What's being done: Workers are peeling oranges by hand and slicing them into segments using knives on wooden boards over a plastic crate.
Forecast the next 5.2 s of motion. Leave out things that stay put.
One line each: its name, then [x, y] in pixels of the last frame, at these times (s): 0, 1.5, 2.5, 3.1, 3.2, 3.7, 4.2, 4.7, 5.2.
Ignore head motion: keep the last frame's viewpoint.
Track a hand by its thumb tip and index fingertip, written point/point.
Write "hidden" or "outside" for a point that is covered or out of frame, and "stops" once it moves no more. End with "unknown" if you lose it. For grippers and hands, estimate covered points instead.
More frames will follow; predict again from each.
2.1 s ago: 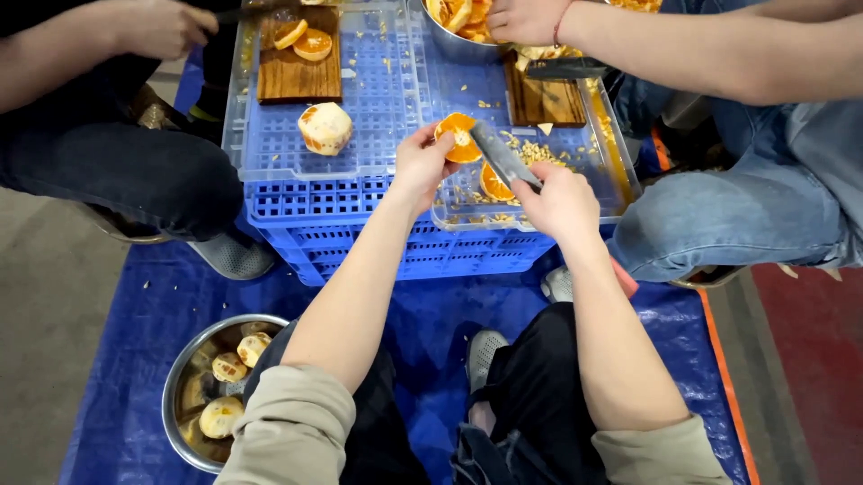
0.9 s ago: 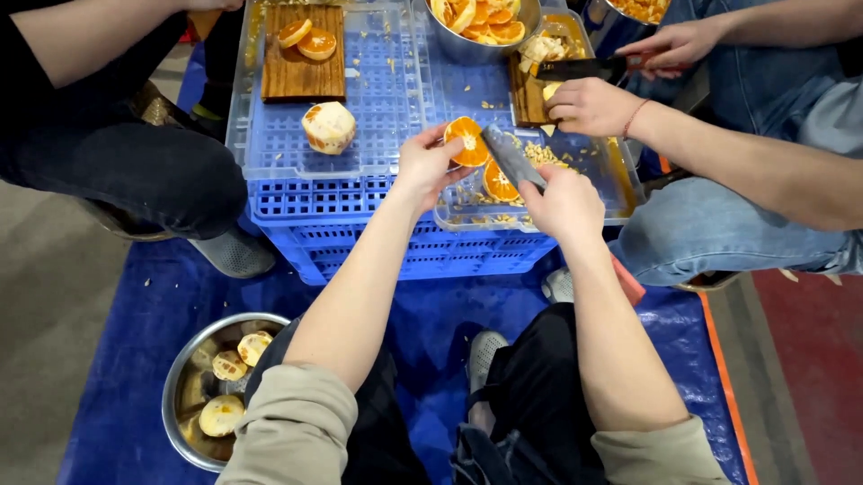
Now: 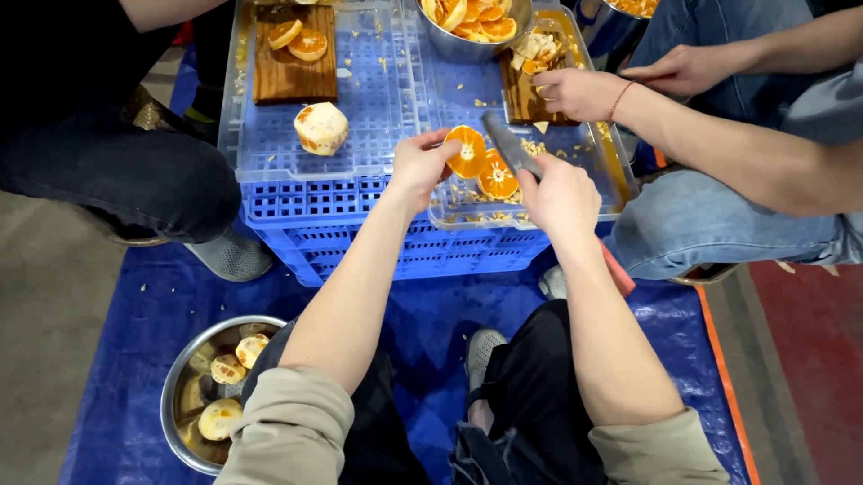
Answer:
peeled orange slice: [465, 151] [458, 129] [462, 139] [449, 134] [450, 136] [456, 136] [459, 141] stops
left hand: [464, 139]/[450, 132] [455, 137]/[454, 113] [463, 144]/[455, 135] [456, 133]/[439, 124] [457, 134]/[440, 123] [462, 137]/[446, 124] [465, 140]/[449, 127] stops

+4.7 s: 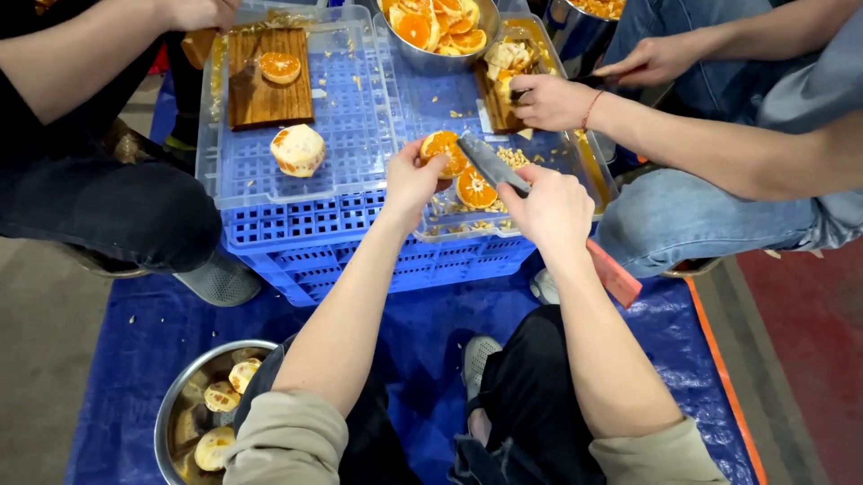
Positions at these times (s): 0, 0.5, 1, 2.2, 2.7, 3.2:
peeled orange slice: [444, 154] [439, 155] [441, 153] [440, 144] [438, 143] [429, 141]
left hand: [444, 152]/[429, 141] [443, 151]/[429, 139] [442, 150]/[428, 137] [434, 150]/[430, 134] [427, 152]/[425, 132] [424, 148]/[418, 130]

